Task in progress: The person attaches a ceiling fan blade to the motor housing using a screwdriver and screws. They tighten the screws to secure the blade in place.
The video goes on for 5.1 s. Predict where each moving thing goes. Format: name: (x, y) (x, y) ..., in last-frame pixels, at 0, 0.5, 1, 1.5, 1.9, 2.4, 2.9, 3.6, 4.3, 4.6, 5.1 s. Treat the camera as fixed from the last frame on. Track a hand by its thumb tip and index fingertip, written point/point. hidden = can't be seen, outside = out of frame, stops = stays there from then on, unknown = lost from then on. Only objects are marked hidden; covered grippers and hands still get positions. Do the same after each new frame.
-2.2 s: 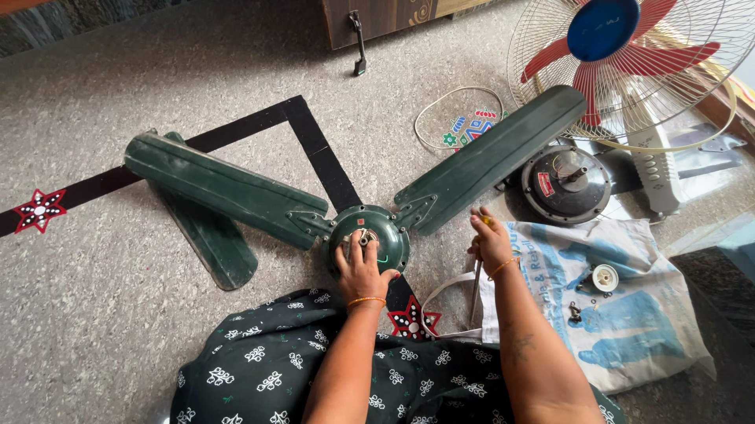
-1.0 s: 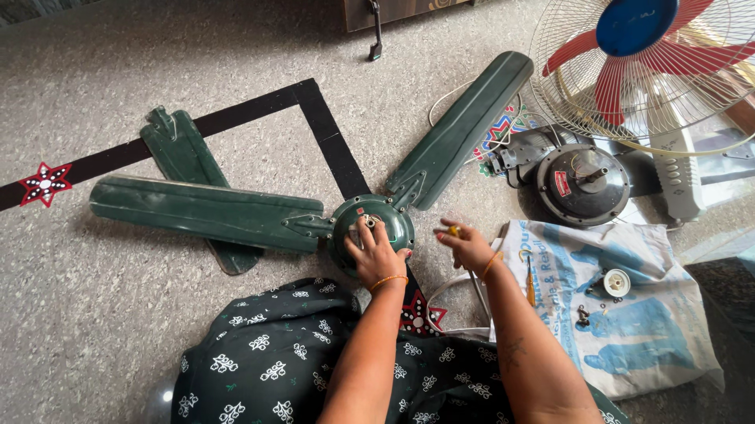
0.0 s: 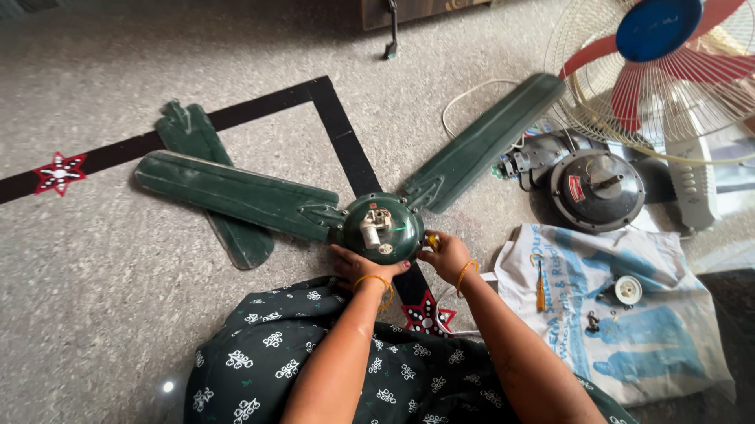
green ceiling fan motor with two attached blades: (381, 230) (392, 219) (399, 212) (406, 202) (399, 191) (423, 204) (427, 212) (416, 232) (422, 210) (421, 207) (419, 194)
separate green fan blade: (218, 186) (218, 186) (218, 186) (218, 186) (218, 186) (218, 186) (218, 186) (218, 186) (218, 186) (218, 186) (201, 179)
yellow-handled screwdriver: (435, 246) (446, 246) (451, 259) (477, 276) stops
left hand: (406, 263)/(330, 247) (422, 244)/(345, 240) (428, 235)/(353, 234) (425, 235)/(363, 231) (396, 229)/(351, 214) (273, 211)/(229, 213) (182, 182)/(127, 197) (245, 218)/(211, 214) (248, 207)/(222, 210) (239, 200)/(218, 202) (266, 188)/(237, 184)
right hand: (419, 256)/(427, 233) (428, 251)/(438, 225) (447, 269)/(451, 248) (444, 307)/(449, 291) (439, 332)/(434, 323) (430, 347)/(434, 336) (430, 350)/(439, 343) (406, 400)/(406, 393) (388, 378)/(381, 362) (353, 340)/(356, 332) (320, 241)/(318, 237)

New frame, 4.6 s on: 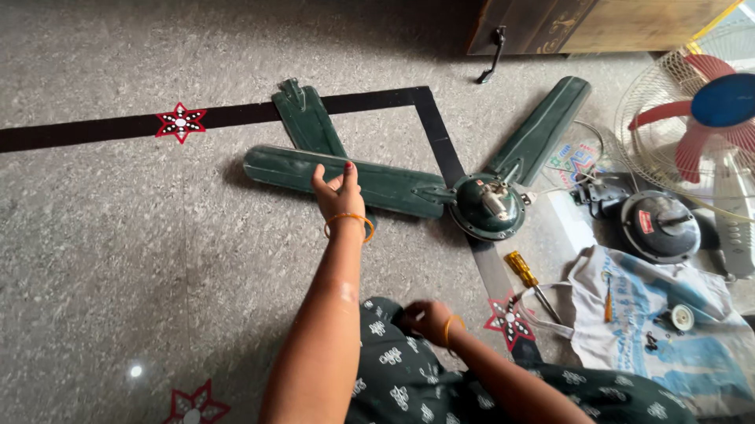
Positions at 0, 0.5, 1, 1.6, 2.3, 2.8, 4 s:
separate green fan blade: (322, 147) (315, 143) (310, 145) (311, 146) (416, 227) (421, 220) (423, 215)
left hand: (350, 167)/(320, 168) (376, 160)/(342, 156) (391, 163)/(355, 155) (382, 167)/(346, 161) (372, 172)/(332, 165) (372, 173)/(330, 164) (382, 176)/(341, 157)
right hand: (405, 322)/(406, 316) (379, 228)/(376, 225) (375, 224)/(372, 225) (380, 227)/(378, 234) (484, 287)/(485, 296) (453, 295)/(471, 253) (462, 314)/(471, 258)

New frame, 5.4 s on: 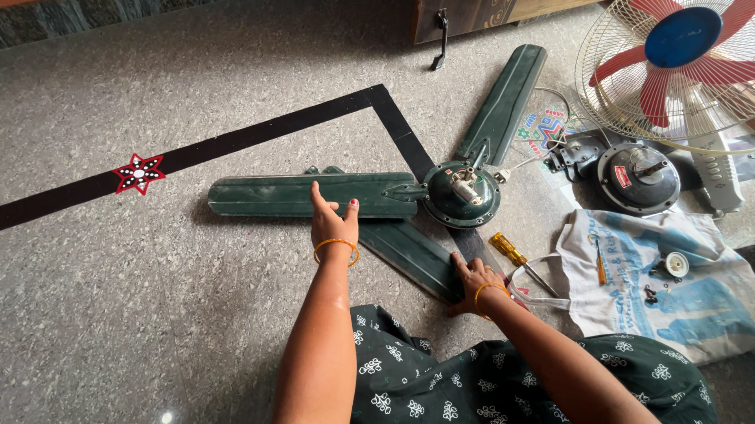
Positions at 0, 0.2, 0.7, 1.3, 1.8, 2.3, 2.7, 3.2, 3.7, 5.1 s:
green ceiling fan motor with two attached blades: (461, 194) (462, 195) (462, 195) (467, 197) (481, 202) (491, 199) (480, 210) (471, 199) (460, 192) (456, 199)
separate green fan blade: (394, 239) (394, 240) (409, 246) (503, 263) (567, 252) (676, 274) (654, 272) (586, 267) (565, 275) (579, 276)
left hand: (355, 203)/(311, 183) (355, 202)/(311, 182) (353, 203)/(309, 184) (354, 208)/(312, 186) (411, 223)/(380, 179) (416, 229)/(386, 181) (394, 254)/(377, 208) (388, 270)/(378, 224) (389, 247)/(381, 200) (382, 237)/(393, 178)
right hand: (451, 318)/(454, 252) (450, 317)/(457, 250) (486, 314)/(486, 251) (628, 303)/(594, 243) (696, 269)/(666, 205) outside outside (693, 336)/(682, 276) (635, 325)/(626, 267) (542, 299)/(544, 233)

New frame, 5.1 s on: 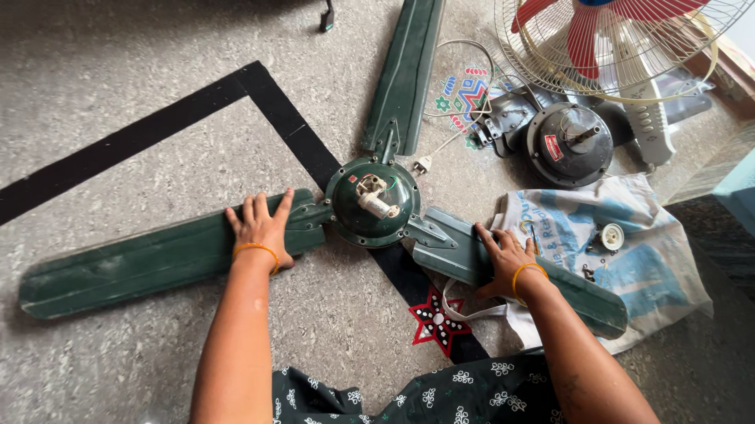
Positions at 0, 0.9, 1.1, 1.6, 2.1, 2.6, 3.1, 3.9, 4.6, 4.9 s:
green ceiling fan motor with two attached blades: (372, 201) (375, 217) (377, 230) (370, 254) (375, 248) (365, 252) (362, 258) stops
separate green fan blade: (517, 271) (526, 269) (526, 263) (525, 260) (527, 263) (518, 261) (518, 270) (497, 257) stops
left hand: (289, 264)/(290, 190) (306, 298)/(306, 238) (301, 314)/(304, 253) (320, 335)/(288, 256) (377, 234)/(364, 220) (363, 245)/(361, 238) (364, 248)/(356, 241) (366, 248)/(360, 240) (361, 247)/(354, 239) (368, 243)/(360, 233)
right hand: (481, 300)/(477, 224) (482, 290)/(489, 209) (483, 284)/(491, 203) (481, 276)/(490, 196) (480, 279)/(490, 200) (468, 274)/(476, 197) (462, 274)/(485, 205) (439, 263)/(461, 194) stops

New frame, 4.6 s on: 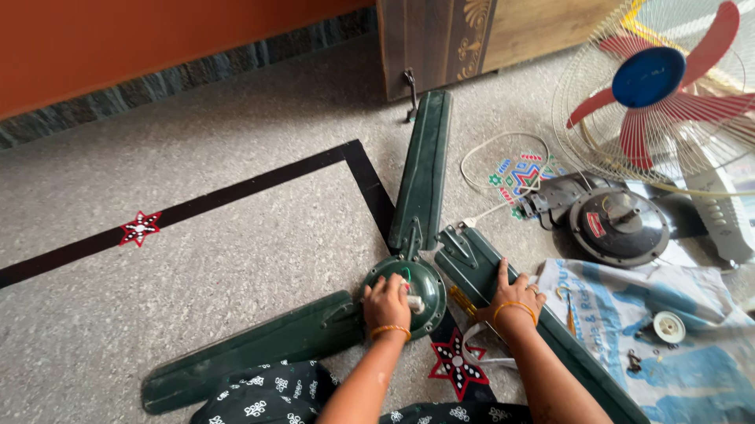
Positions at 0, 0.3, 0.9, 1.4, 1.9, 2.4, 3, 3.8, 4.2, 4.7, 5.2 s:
green ceiling fan motor with two attached blades: (402, 298) (404, 297) (403, 303) (403, 314) (398, 315) (386, 313) (384, 307) (383, 293) (382, 288) (388, 285) (393, 281)
separate green fan blade: (533, 322) (533, 326) (542, 336) (543, 331) (543, 332) (542, 337) (550, 345) (536, 334) (543, 341) (561, 370) (558, 368)
left hand: (404, 286)/(400, 278) (410, 282)/(405, 273) (395, 250)/(375, 242) (421, 251)/(398, 243) (421, 247)/(397, 244) (378, 238)/(367, 248) (374, 233)/(362, 244) (355, 264)/(332, 249) (376, 314)/(355, 272) (403, 335)/(399, 283) (409, 322)/(392, 260)
right hand: (473, 316)/(505, 257) (473, 320)/(507, 260) (484, 311)/(520, 255) (488, 307)/(524, 251) (485, 307)/(522, 251) (486, 312)/(522, 256) (487, 315)/(521, 258) (479, 323)/(505, 256) (486, 347)/(493, 270) (501, 387)/(495, 304) (500, 386)/(492, 304)

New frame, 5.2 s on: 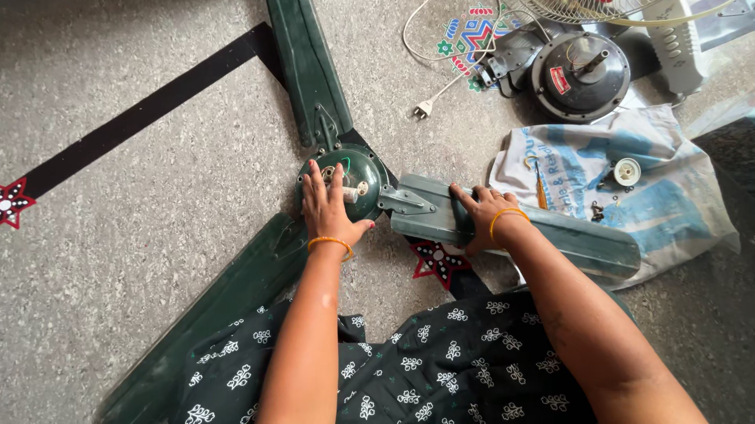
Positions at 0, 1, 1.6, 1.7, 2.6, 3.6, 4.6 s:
separate green fan blade: (511, 226) (507, 225) (506, 223) (504, 224) (490, 231) stops
left hand: (372, 224)/(338, 162) (375, 203)/(342, 163) (382, 200)/(340, 163) (381, 201)/(339, 164) (378, 205)/(334, 166) (375, 206)/(330, 168) (373, 209)/(329, 172)
right hand: (470, 258)/(451, 184) (466, 257)/(449, 182) (462, 261)/(448, 182) (463, 261)/(447, 182) (597, 207)/(611, 197) (606, 194)/(596, 188) (500, 183)/(489, 181)

